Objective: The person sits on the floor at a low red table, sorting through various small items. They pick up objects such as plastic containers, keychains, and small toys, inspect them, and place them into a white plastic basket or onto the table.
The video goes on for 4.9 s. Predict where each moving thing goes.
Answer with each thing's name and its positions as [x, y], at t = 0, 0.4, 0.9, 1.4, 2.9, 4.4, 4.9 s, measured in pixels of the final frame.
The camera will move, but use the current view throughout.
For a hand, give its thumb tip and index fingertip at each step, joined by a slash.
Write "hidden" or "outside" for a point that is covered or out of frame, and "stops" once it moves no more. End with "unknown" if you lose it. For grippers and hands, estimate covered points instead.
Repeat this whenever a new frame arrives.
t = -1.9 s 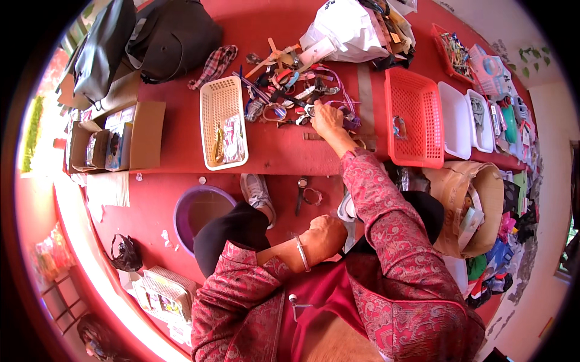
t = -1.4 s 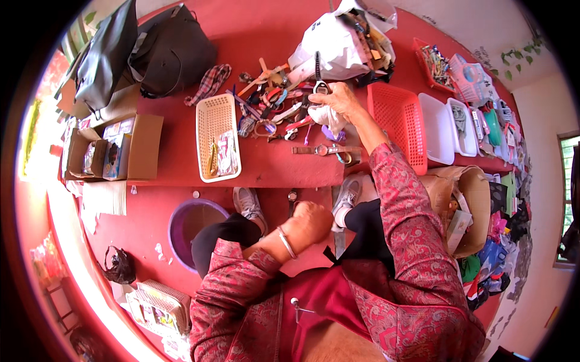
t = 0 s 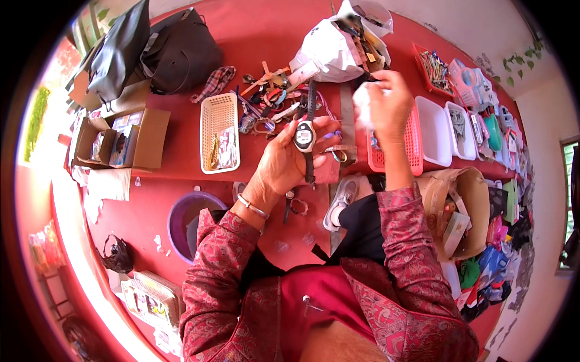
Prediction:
white wiping cloth: [364, 104] [353, 147] [350, 124] [342, 105] [330, 126] [313, 174] [238, 144]
slim black digital watch: [304, 137] [318, 152] [306, 160] [300, 167] [307, 149] [274, 130] [214, 110]
left hand: [295, 119]/[328, 120] [309, 131]/[339, 138] [312, 138]/[323, 150] [306, 142]/[325, 142] [300, 138]/[313, 133] [291, 122]/[286, 126] [260, 141]/[242, 112]
right hand: [371, 85]/[374, 77] [332, 108]/[332, 116] [353, 87]/[350, 97] [355, 98]/[355, 94] [338, 92]/[339, 88] [299, 142]/[292, 133] [222, 117]/[222, 117]

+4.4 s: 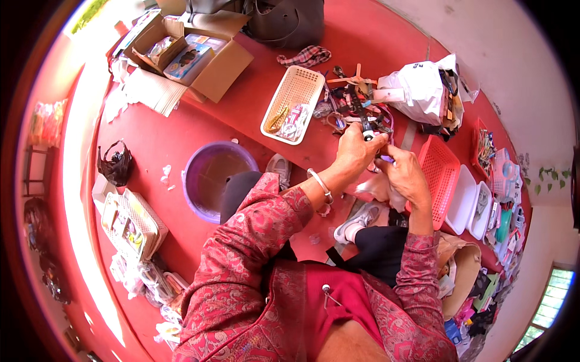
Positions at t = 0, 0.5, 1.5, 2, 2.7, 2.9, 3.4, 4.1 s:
white wiping cloth: [379, 188] [319, 124] [289, 129] [367, 147] [379, 135] [393, 148] [401, 196] [449, 173]
slim black digital watch: [368, 134] [314, 82] [285, 106] stops
white-faced watch with silver strap: hidden hidden [383, 111] [388, 106] [394, 101] [416, 108] [445, 158] [460, 180]
left hand: [386, 135]/[374, 136] [369, 140]/[375, 107] [385, 183]/[402, 164] [390, 229]/[400, 221] [399, 207]/[409, 198] [402, 158]/[402, 151] [415, 158]/[421, 157] [421, 178]/[421, 183]
right hand: [382, 156]/[378, 145] [317, 93]/[316, 92] [292, 111]/[293, 112] [371, 131]/[370, 130] [388, 117]/[384, 115] [401, 129]/[395, 128] [412, 169]/[406, 175] [463, 156]/[461, 158]

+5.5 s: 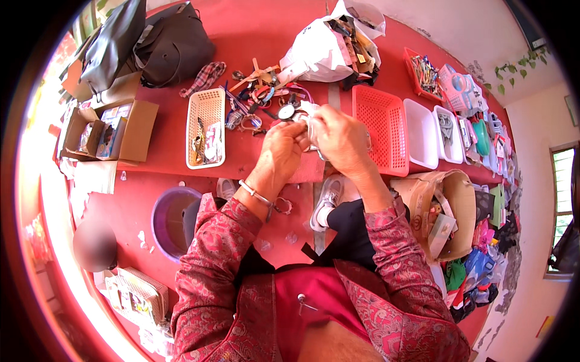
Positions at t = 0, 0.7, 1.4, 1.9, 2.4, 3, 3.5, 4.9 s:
white wiping cloth: [311, 118] [332, 113] [334, 163] [312, 158] [237, 125] [218, 154] [326, 146] [348, 120]
white-faced watch with silver strap: [287, 112] [295, 110] [307, 129] [248, 110] [219, 102] [202, 111] stops
left hand: [299, 120]/[305, 119] [302, 117]/[308, 101] [314, 134]/[322, 133] [294, 134]/[285, 127] [281, 146]/[280, 110] [268, 148]/[268, 116] [299, 222]/[298, 221] [304, 169]/[306, 165]
right hand: [315, 117]/[323, 121] [324, 124]/[322, 108] [316, 127]/[322, 120] [297, 118]/[296, 128] [227, 104]/[227, 109] [206, 137]/[200, 132] [315, 130]/[318, 131] [345, 88]/[336, 97]

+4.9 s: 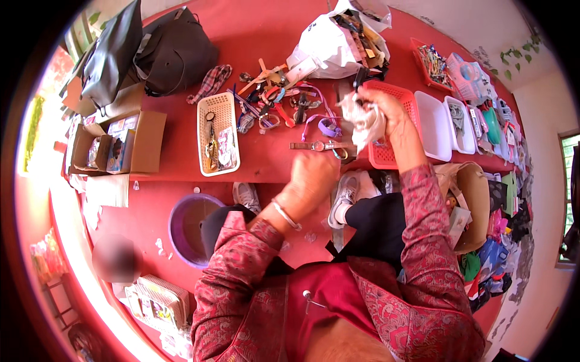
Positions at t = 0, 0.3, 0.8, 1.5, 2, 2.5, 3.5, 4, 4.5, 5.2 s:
white wiping cloth: [364, 121] [348, 160] [362, 131] [360, 156] [354, 138] [366, 124] [354, 129] [367, 121] [358, 137] [345, 162]
chunky black and silver digital watch: [360, 86] [335, 130] [339, 124] [346, 132] [312, 137] [323, 148] [322, 144] [319, 134] [292, 125] [322, 130]
left hand: [323, 172]/[324, 168] [327, 156]/[324, 147] [335, 141]/[336, 137] [339, 148]/[340, 141] [326, 145]/[318, 147] [332, 155]/[338, 142] [315, 127]/[327, 127] [316, 127]/[323, 119] [285, 111]/[297, 101] [300, 116]/[321, 114]
right hand: [359, 88]/[351, 98] [340, 125]/[337, 131] [368, 99]/[365, 105] [350, 107]/[342, 120] [350, 101]/[346, 111] [370, 92]/[367, 99] [356, 95]/[355, 97] [374, 88]/[371, 91] [307, 184]/[311, 180] [335, 119]/[331, 131]

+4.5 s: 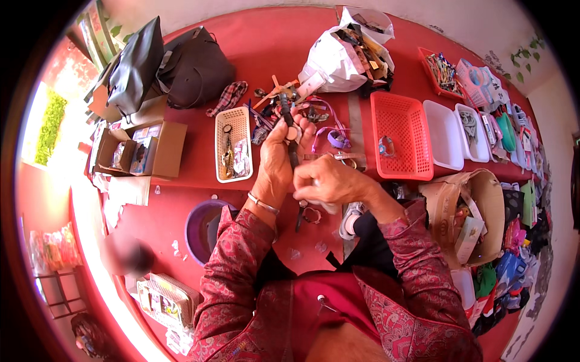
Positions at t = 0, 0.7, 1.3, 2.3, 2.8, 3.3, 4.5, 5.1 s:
white wiping cloth: [352, 142] [339, 165] [355, 170] [316, 156] [269, 134] [255, 150] [250, 147] [251, 130]
chunky black and silver digital watch: [293, 134] [317, 137] [331, 145] [303, 110] [249, 111] [239, 131] [232, 120] [233, 122]
left hand: [286, 121]/[297, 112] [298, 125]/[317, 122] [309, 134]/[316, 136] [287, 130]/[296, 134] [323, 175]/[309, 168] [311, 195]/[313, 186] [309, 193]/[318, 185] [311, 193]/[318, 182]
right hand: [303, 186]/[307, 182] [327, 125]/[325, 137] [342, 120]/[340, 136] [304, 120]/[302, 122] [253, 113]/[251, 115] [241, 137]/[238, 134] [238, 128]/[239, 129] [239, 117]/[235, 118]

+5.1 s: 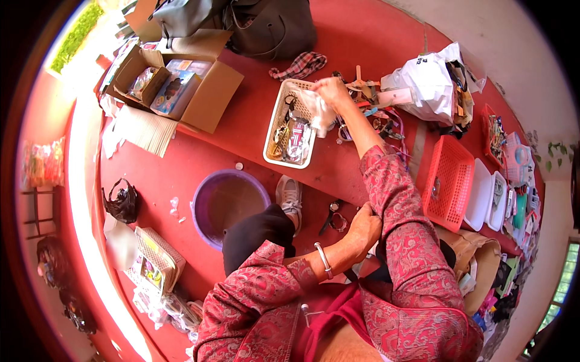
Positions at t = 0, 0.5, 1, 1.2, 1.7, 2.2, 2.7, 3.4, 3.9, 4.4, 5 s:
white wiping cloth: [320, 114] [313, 128] [306, 141] [315, 138] [342, 131] [371, 123] [376, 191] [401, 162] [384, 159] [431, 164] [433, 174]
chunky black and silver digital watch: [303, 95] [293, 108] [284, 113] [284, 112] [290, 108] stops
gold-faced watch with dark strap: [384, 135] [384, 135] [384, 135] [384, 135] [384, 135] [384, 135] [384, 135] [384, 135] [383, 136] [431, 139] [420, 150]
left hand: [375, 218]/[382, 207] [364, 212]/[374, 213] [370, 225]/[379, 218] [375, 221]/[381, 216] [368, 226]/[373, 221] [392, 215]/[393, 204] [384, 202]/[395, 205] [407, 257]/[405, 254] [396, 258]/[390, 254] [409, 220]/[406, 218] [406, 146]/[424, 148]
right hand: [313, 94]/[307, 92] [296, 122]/[296, 122] [302, 117]/[299, 118] [295, 118]/[289, 117] [294, 127]/[285, 123] [375, 97]/[369, 101] [386, 187]/[387, 188] [404, 142]/[409, 147] [384, 141]/[385, 137] [439, 143]/[440, 145] [419, 202]/[423, 191]

